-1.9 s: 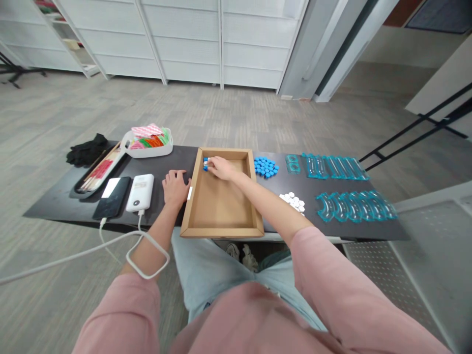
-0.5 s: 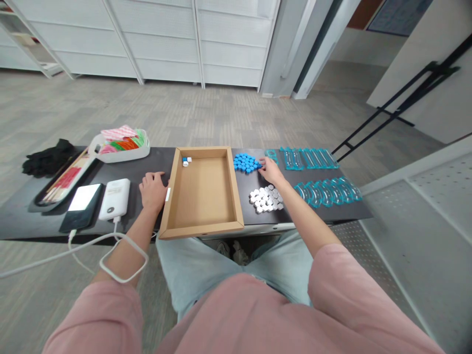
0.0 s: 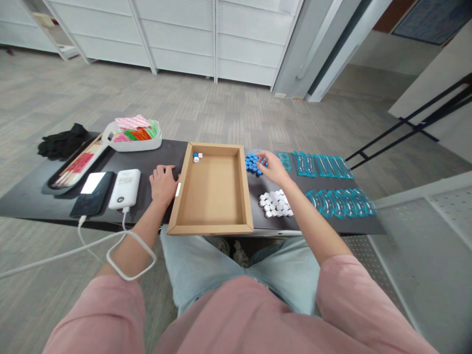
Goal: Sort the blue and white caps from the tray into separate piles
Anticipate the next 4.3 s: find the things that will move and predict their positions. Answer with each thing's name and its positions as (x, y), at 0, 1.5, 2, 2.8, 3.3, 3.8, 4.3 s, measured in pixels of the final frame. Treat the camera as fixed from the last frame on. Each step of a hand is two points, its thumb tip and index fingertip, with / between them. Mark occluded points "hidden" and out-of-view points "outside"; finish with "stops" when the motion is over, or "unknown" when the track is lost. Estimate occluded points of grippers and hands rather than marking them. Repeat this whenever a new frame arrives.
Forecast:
white cap: (201, 155) (275, 183) (272, 189) hidden hidden hidden hidden
white cap: (196, 159) (196, 159) (196, 159) (195, 164) (286, 181) (286, 192) hidden
right hand: (257, 165)/(254, 158) (274, 185)/(273, 181) (273, 179)/(271, 179) (199, 174)/(194, 175) (285, 183)/(284, 180) (293, 189)/(285, 182) (203, 168)/(198, 161)

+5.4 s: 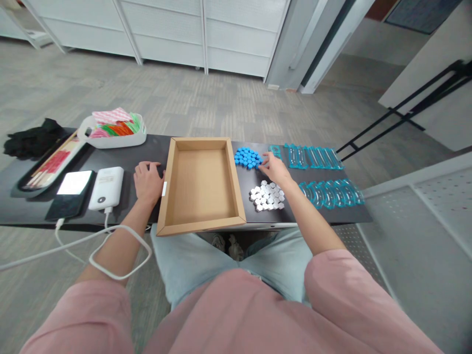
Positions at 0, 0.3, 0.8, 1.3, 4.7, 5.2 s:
brown cardboard tray: (201, 185) (201, 185) (196, 182) (179, 171) (210, 188) (210, 188)
left hand: (164, 172)/(160, 166) (153, 165)/(158, 164) (161, 181)/(165, 170) (143, 179)/(140, 161) (281, 231)/(279, 219) (273, 206)/(262, 181)
right hand: (260, 168)/(260, 157) (278, 190)/(273, 185) (278, 243)/(267, 241) (268, 257)/(258, 258) unknown

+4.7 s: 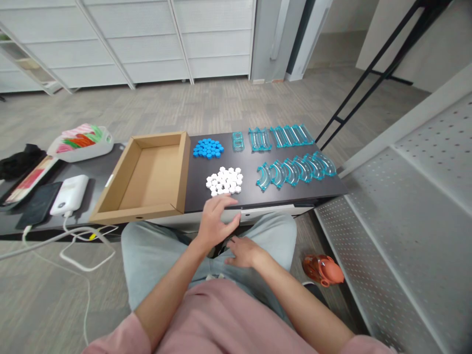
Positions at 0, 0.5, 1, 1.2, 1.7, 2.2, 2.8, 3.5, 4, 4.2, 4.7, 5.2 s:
handful of white caps: (215, 183) (215, 183) (219, 181) (221, 182) (219, 185) (218, 188) (215, 187) (216, 184) (172, 162) (144, 166) (132, 168) (128, 168)
left hand: (239, 215)/(240, 204) (235, 192)/(223, 168) (232, 190)/(220, 173) (231, 188)/(219, 173) (231, 188)/(223, 180) (225, 188)/(222, 188) (221, 185)/(217, 188) (221, 182)/(218, 184) (181, 160)/(173, 161) (154, 162)/(144, 164) (141, 164)/(131, 167) (136, 163)/(130, 165)

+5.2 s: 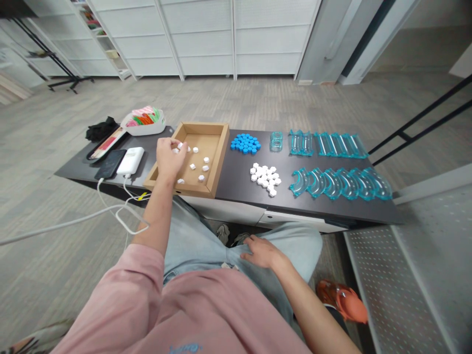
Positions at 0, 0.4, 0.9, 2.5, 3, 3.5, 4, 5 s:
handful of white caps: (178, 148) (184, 156) (191, 165) hidden hidden hidden hidden hidden
handful of white caps: hidden (257, 173) (262, 175) (183, 152) hidden hidden hidden hidden
handful of white caps: hidden hidden (271, 180) (271, 180) (271, 180) (271, 182) (266, 180) (216, 148)
left hand: (183, 146)/(179, 146) (210, 155)/(210, 145) (258, 182)/(265, 169) (187, 151)/(185, 151) (254, 177)/(254, 162) (278, 191)/(277, 178) (270, 181)/(269, 178) (222, 147)/(219, 145)

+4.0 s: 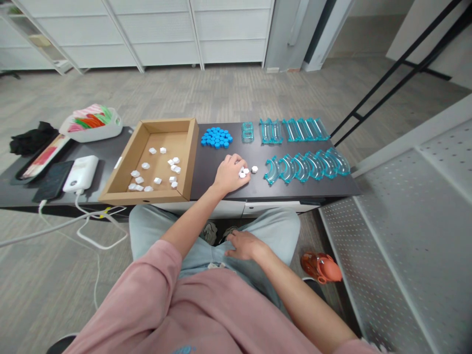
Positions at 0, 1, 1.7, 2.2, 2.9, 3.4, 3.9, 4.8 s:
handful of white caps: (243, 172) (185, 146) (160, 151) hidden hidden hidden hidden hidden
few white caps: hidden (234, 174) (234, 174) (234, 174) (251, 174) (187, 146) hidden hidden
left hand: (247, 173)/(246, 170) (189, 145)/(186, 142) (164, 149)/(163, 148) (247, 174)/(240, 156) (256, 173)/(253, 175) (194, 144)/(192, 147) (130, 136)/(133, 141) (129, 163)/(133, 162)

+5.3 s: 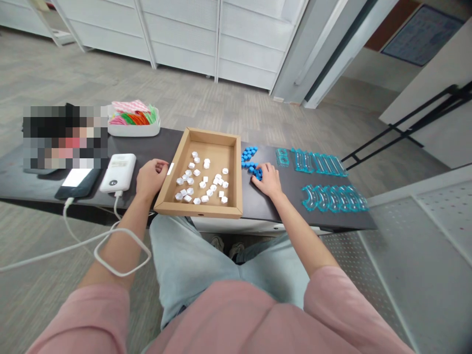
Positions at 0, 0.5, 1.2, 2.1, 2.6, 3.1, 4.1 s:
handful of blue caps: (257, 172) (257, 175) (260, 161) (192, 181) stops
handful of blue caps: (248, 154) (248, 154) (248, 154) (248, 154) (245, 161) (248, 173) (254, 172)
right hand: (253, 176)/(253, 169) (253, 176)/(254, 173) (258, 161)/(257, 160) (247, 158)/(250, 148) (240, 166)/(239, 153) (241, 178)/(243, 169) (249, 174)/(249, 168)

